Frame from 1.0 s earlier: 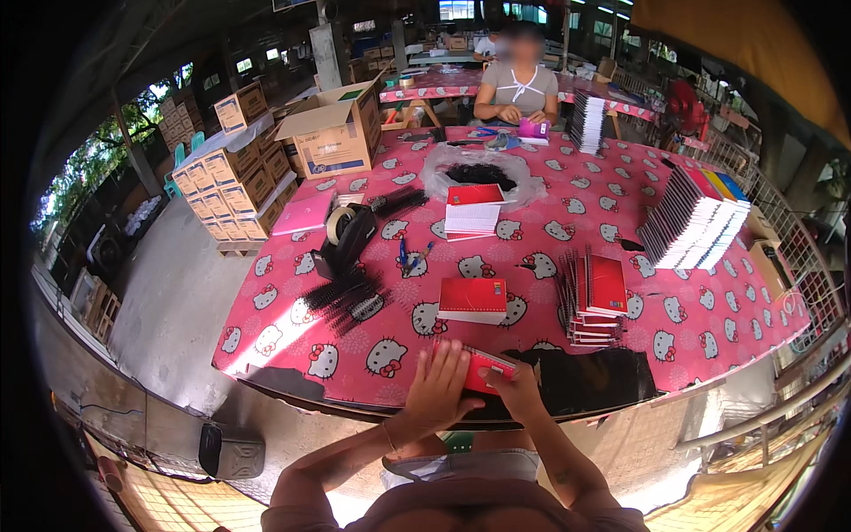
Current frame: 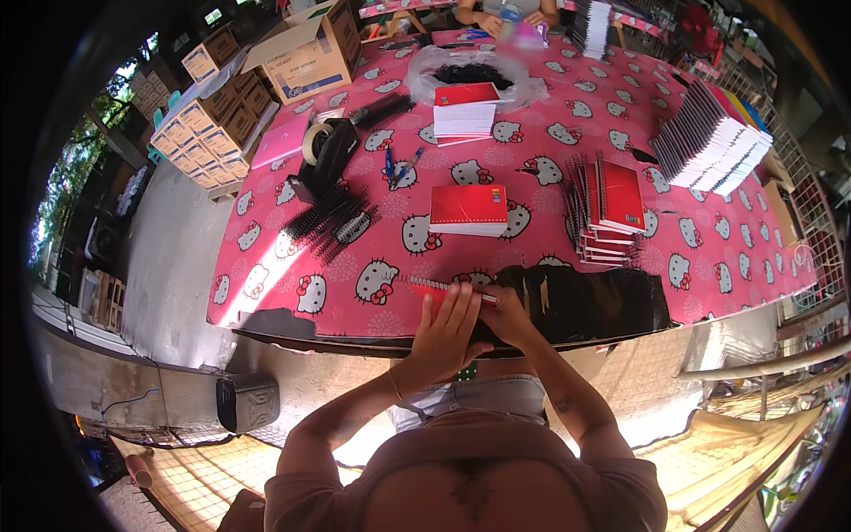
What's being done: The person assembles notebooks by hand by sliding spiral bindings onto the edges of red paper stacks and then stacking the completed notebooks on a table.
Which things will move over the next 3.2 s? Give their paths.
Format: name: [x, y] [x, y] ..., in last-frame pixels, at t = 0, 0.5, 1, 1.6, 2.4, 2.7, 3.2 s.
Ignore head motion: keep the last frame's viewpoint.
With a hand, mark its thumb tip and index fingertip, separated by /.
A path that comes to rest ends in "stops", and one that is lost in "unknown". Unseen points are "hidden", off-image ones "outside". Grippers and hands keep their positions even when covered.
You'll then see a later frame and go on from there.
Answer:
red spiral notebook: [459, 298] [465, 297] [465, 302] [631, 177] [617, 191] stops
red-covered paper stack: [468, 203] [468, 203] [468, 203] [468, 203] [482, 281] stops
black spiral binding coil: hidden hidden hidden hidden hidden [345, 220] [415, 283]
left hand: [491, 349]/[473, 295] [473, 300]/[475, 283] [471, 303]/[474, 291] [461, 229]/[468, 211] [452, 279]/[449, 245] [368, 227]/[365, 218] [421, 282]/[421, 271]
right hand: [470, 305]/[462, 290] [465, 307]/[461, 288] [494, 306]/[492, 298] [636, 193]/[649, 167] [496, 289]/[504, 263] [489, 292]/[486, 274] [488, 290]/[485, 275]

